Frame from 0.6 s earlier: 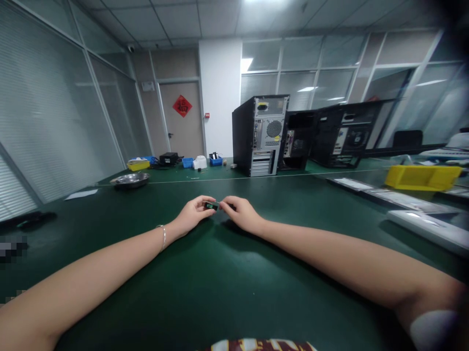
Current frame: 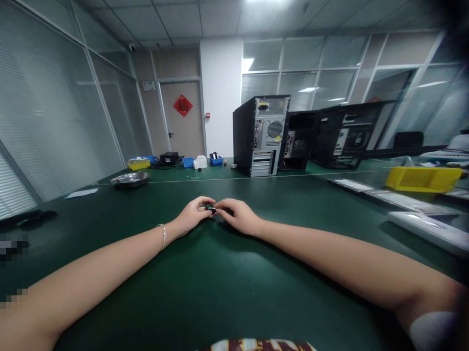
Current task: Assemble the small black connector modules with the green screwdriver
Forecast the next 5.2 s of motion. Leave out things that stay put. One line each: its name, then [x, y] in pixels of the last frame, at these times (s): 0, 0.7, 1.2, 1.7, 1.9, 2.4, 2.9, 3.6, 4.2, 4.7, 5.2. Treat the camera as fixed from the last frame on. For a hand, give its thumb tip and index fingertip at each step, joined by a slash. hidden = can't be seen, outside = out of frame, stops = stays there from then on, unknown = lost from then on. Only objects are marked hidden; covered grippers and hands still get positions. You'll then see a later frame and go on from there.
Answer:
small black connector module: [210, 209] [211, 205] [212, 206] [214, 208] [215, 207] [216, 214] [217, 221] [215, 209] [217, 210] [216, 209] [211, 205]
left hand: [215, 214]/[215, 203] [216, 210]/[217, 200] [213, 207]/[218, 203] [215, 208]/[218, 205] [215, 206]/[218, 202] [220, 214]/[223, 217] [218, 211]/[218, 215] [217, 217]/[216, 205] [219, 220]/[218, 207] [219, 213]/[218, 205] [214, 206]/[217, 202]
right hand: [218, 211]/[213, 212] [219, 208]/[217, 213] [220, 207]/[219, 211] [221, 208]/[219, 212] [221, 207]/[218, 211] [223, 204]/[221, 210] [224, 211]/[220, 210] [222, 214]/[221, 201] [220, 215]/[218, 201] [219, 215]/[216, 202] [222, 208]/[219, 199]

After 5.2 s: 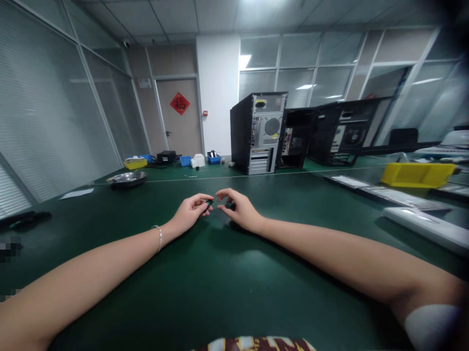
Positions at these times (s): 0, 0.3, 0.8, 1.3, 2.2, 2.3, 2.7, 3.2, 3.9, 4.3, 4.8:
right hand: [219, 206]/[217, 197] [216, 207]/[217, 202] [217, 206]/[220, 212] [219, 204]/[220, 210] [218, 206]/[217, 211] stops

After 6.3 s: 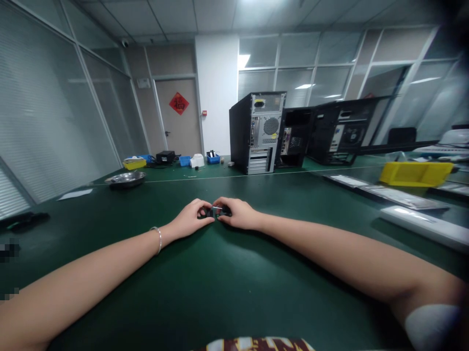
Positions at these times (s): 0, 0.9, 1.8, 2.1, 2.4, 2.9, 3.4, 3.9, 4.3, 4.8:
small black connector module: [213, 213] [213, 208] [207, 204] stops
left hand: [213, 219]/[214, 209] [216, 218]/[215, 206] [210, 203]/[211, 200] [208, 203]/[211, 201] [211, 204]/[214, 198] [212, 206]/[215, 203] [213, 209]/[217, 204] [212, 206]/[215, 201] [216, 213]/[214, 204] [214, 208]/[211, 202]
right hand: [221, 219]/[214, 208] [217, 212]/[213, 198] [219, 209]/[212, 196] [218, 206]/[214, 196] [218, 203]/[216, 209] [218, 204]/[219, 211] [217, 205]/[219, 212] [217, 203]/[215, 210] [217, 204]/[215, 209] [219, 204]/[219, 210]

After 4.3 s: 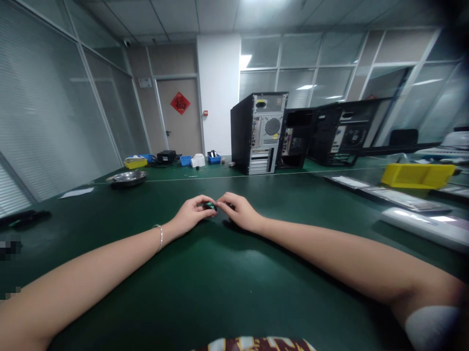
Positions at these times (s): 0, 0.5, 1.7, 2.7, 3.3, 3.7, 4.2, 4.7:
small black connector module: [210, 206] [209, 204] [214, 218] [211, 211] [213, 211] [213, 210] stops
left hand: [217, 213]/[215, 204] [215, 208]/[212, 202] [216, 213]/[219, 218] [212, 217]/[214, 209] [215, 219]/[218, 208] [217, 220]/[218, 206] stops
right hand: [218, 204]/[216, 209] [220, 204]/[220, 210] [220, 201]/[220, 208] [220, 218]/[210, 198] [220, 215]/[218, 186] [218, 213]/[219, 183] [217, 212]/[216, 182] [217, 212]/[214, 187]

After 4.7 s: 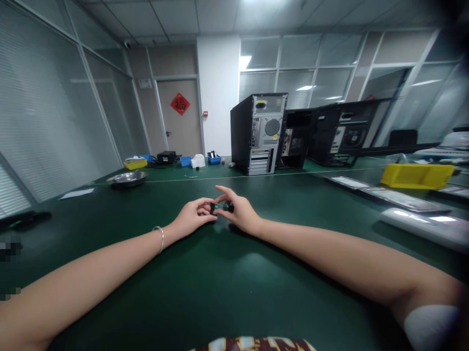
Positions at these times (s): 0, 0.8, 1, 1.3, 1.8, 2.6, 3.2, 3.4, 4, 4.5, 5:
left hand: [217, 218]/[217, 204] [218, 215]/[218, 204] [218, 214]/[217, 203] [218, 218]/[216, 204] [216, 217]/[215, 205] [217, 218]/[216, 206] [217, 211]/[216, 205] [216, 210]/[215, 201] [214, 207]/[217, 201] [209, 198]/[213, 199] [214, 206]/[216, 201]
right hand: [217, 212]/[214, 187] [217, 207]/[215, 203] [217, 212]/[213, 205] [218, 212]/[213, 204] [217, 215]/[211, 203] [218, 215]/[212, 199] [218, 215]/[212, 199] [217, 214]/[211, 198] [217, 211]/[213, 199] [220, 202]/[217, 204] [219, 206]/[216, 209]

